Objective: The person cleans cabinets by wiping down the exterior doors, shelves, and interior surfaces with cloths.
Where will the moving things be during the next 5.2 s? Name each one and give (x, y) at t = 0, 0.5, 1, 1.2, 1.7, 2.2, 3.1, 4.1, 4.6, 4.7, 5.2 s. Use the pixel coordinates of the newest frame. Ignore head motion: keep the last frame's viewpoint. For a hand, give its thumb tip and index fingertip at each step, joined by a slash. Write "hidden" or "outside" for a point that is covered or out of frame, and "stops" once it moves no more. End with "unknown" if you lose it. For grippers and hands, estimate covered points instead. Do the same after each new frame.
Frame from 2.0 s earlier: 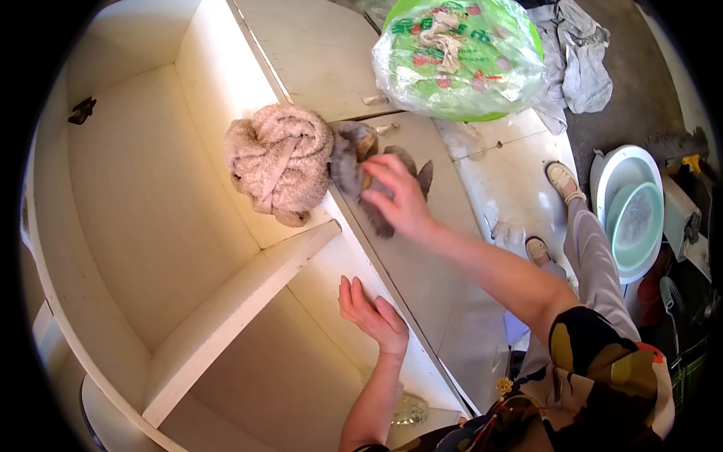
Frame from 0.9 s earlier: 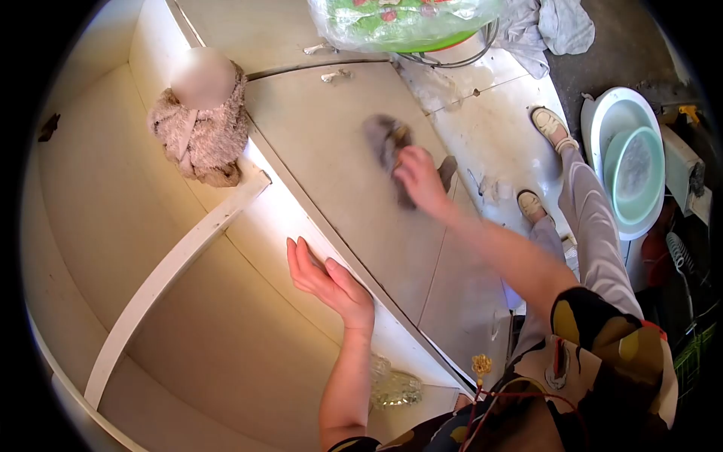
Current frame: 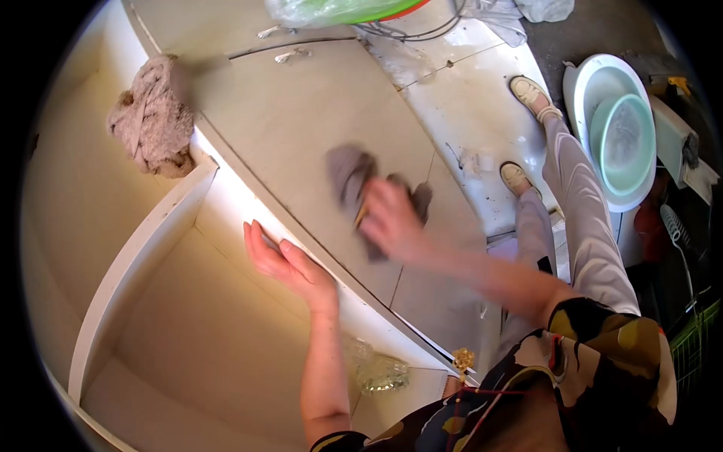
gray cleaning cloth: (366, 192) (408, 186) (432, 169) (413, 128) (424, 134) (387, 83) (397, 96) (340, 60) (374, 73) (362, 66) (344, 61)
left hand: (285, 241)/(253, 226) (283, 240)/(254, 224) (280, 237)/(255, 222) (278, 239)/(252, 224) (280, 231)/(244, 226) (279, 226)/(244, 216) (282, 271)/(262, 264) (282, 237)/(247, 225) (284, 239)/(247, 230) (284, 235)/(251, 226) (280, 241)/(246, 232)
right hand: (363, 225)/(364, 197) (401, 203)/(406, 188) (427, 173)/(432, 165) (407, 125)/(410, 123) (420, 130)/(420, 132) (385, 82)/(388, 82) (396, 95)/(396, 86) (326, 49)/(328, 42) (360, 52)/(359, 45) (351, 52)/(349, 43) (339, 49)/(338, 46)

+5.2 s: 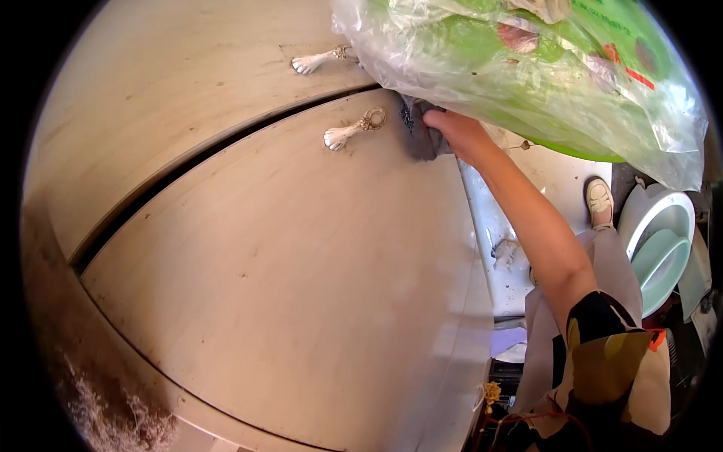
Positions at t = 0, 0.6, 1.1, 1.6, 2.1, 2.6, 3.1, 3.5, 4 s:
gray cleaning cloth: (420, 127) (471, 216) (436, 121) (478, 240) (480, 236) (473, 212) (446, 170) (451, 171) (462, 188)
left hand: outside/(280, 428) outside/(288, 429) outside/(296, 440) unknown
right hand: (420, 107)/(416, 96) (470, 223)/(468, 217) (437, 116)/(436, 105) (474, 239)/(475, 229) (475, 239)/(478, 227) (473, 221)/(475, 207) (458, 202)/(461, 183) (462, 199)/(462, 182) (462, 193)/(461, 178)

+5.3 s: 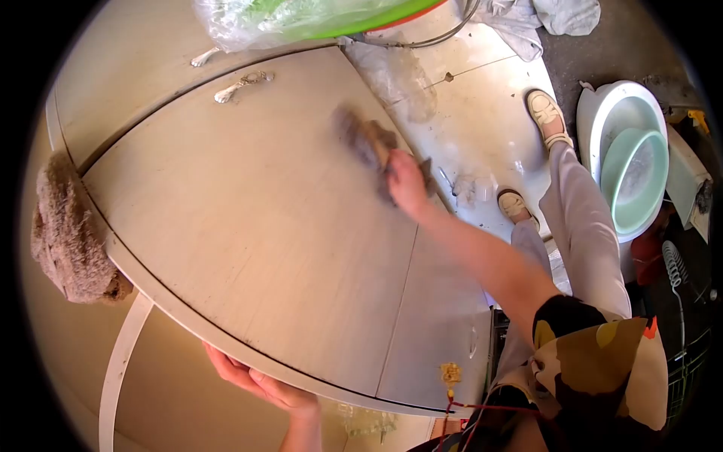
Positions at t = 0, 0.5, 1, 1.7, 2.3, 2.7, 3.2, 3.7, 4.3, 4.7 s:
gray cleaning cloth: (375, 151) (326, 180) (285, 93) (284, 102) (211, 56) (207, 59) (167, 127) (341, 314) (349, 270) (145, 216)
right hand: (391, 172)/(387, 157) (361, 205)/(350, 181) (283, 106)/(283, 94) (280, 118)/(284, 106) (205, 77)/(214, 60) (188, 98)/(205, 72) (171, 158)/(168, 136) (350, 340)/(331, 304) (347, 278)/(339, 246) (183, 266)/(156, 226)

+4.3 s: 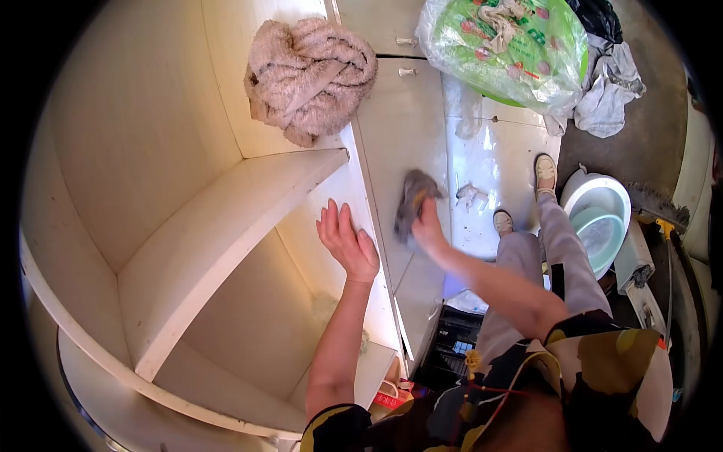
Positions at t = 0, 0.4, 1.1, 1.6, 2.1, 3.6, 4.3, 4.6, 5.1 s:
gray cleaning cloth: (415, 203) (380, 112) (379, 138) (410, 251) (459, 117) (601, 93) (690, 187) (642, 126) (581, 77)
wire stand with green plastic-covered basin and orange lower tier: (504, 45) (504, 45) (504, 45) (504, 45) (504, 45) (513, 46) (639, 117) (554, 58) (506, 45)
left hand: (362, 230)/(343, 206) (362, 230)/(345, 207) (361, 236)/(346, 216) (364, 235)/(349, 213) (363, 236)/(345, 210) (477, 6)/(458, 1) (643, 60)/(612, 33) outside (458, 9)/(452, 12)
right hand: (412, 208)/(415, 187) (378, 149)/(384, 121) (375, 165)/(383, 151) (406, 263)/(410, 245) (461, 124)/(463, 95) (607, 101)/(598, 87) (694, 202)/(686, 185) (650, 140)/(639, 122) (583, 84)/(574, 77)

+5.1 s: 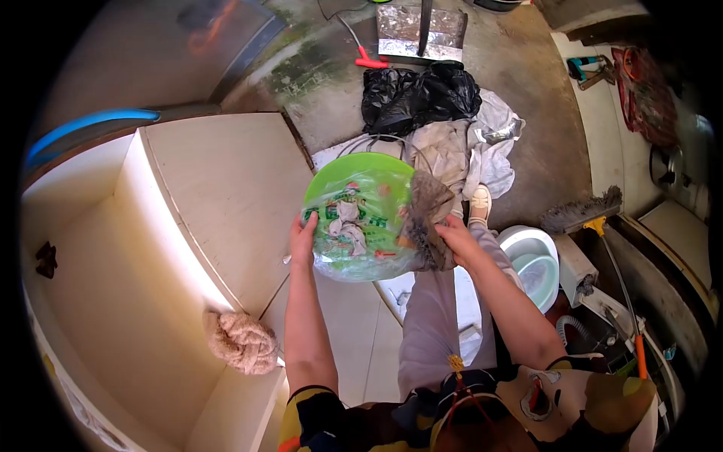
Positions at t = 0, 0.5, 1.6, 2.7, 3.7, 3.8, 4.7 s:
gray cleaning cloth: (429, 219) (430, 218) (617, 197) (593, 210) (273, 293) (280, 292) (183, 171)
fluffy pinkish-beige towel: (242, 341) (242, 341) (242, 341) (230, 329) (173, 259) stops
wire stand with green plastic-covered basin and orange lower tier: (364, 217) (364, 217) (572, 144) (554, 119) stops
left hand: (314, 213)/(313, 210) (307, 215)/(311, 208) (561, 110)/(521, 74) (256, 324)/(224, 321) (155, 229)/(144, 226) stops
right hand: (430, 229)/(425, 219) (438, 218)/(430, 214) (636, 203)/(626, 190) (552, 193)/(537, 184) (273, 323)/(268, 300) (272, 312)/(273, 285) (188, 193)/(181, 176)

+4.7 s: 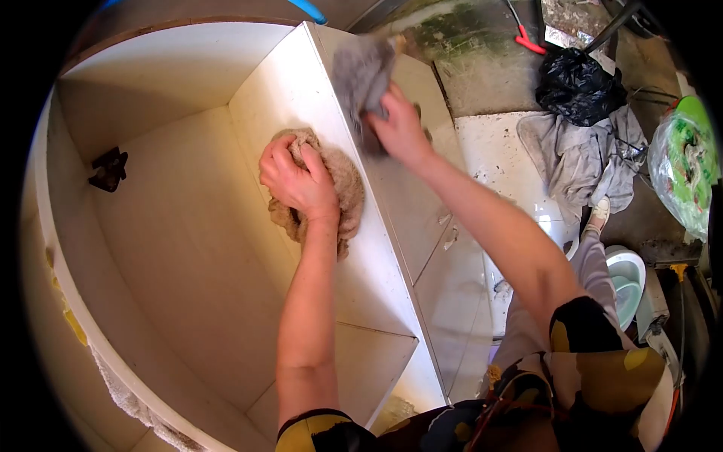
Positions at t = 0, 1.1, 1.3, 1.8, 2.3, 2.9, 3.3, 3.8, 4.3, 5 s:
gray cleaning cloth: (366, 88) (396, 139) (423, 117) (407, 124) (333, 54) (350, 21) (333, 7) (404, 53) (424, 45) (424, 79)
fluffy pinkish-beige towel: (321, 192) (315, 180) (317, 177) (312, 169) (304, 162) (288, 157) (302, 141) (347, 134) (341, 151) (331, 173)
left hand: (305, 146)/(292, 140) (305, 149)/(293, 139) (306, 149)/(294, 140) (305, 149)/(293, 140) (308, 149)/(294, 140) (304, 147)/(290, 138) (308, 148)/(294, 140) (300, 150)/(293, 144) (298, 151)/(289, 143) (291, 157)/(283, 146)
right hand: (367, 115)/(362, 93) (401, 164)/(400, 143) (419, 124)/(425, 114) (403, 123)/(405, 109) (331, 60)/(330, 40) (332, 32)/(340, 23) (331, 35)/(336, 19) (397, 59)/(397, 54) (414, 61)/(418, 57) (428, 79)/(429, 76)

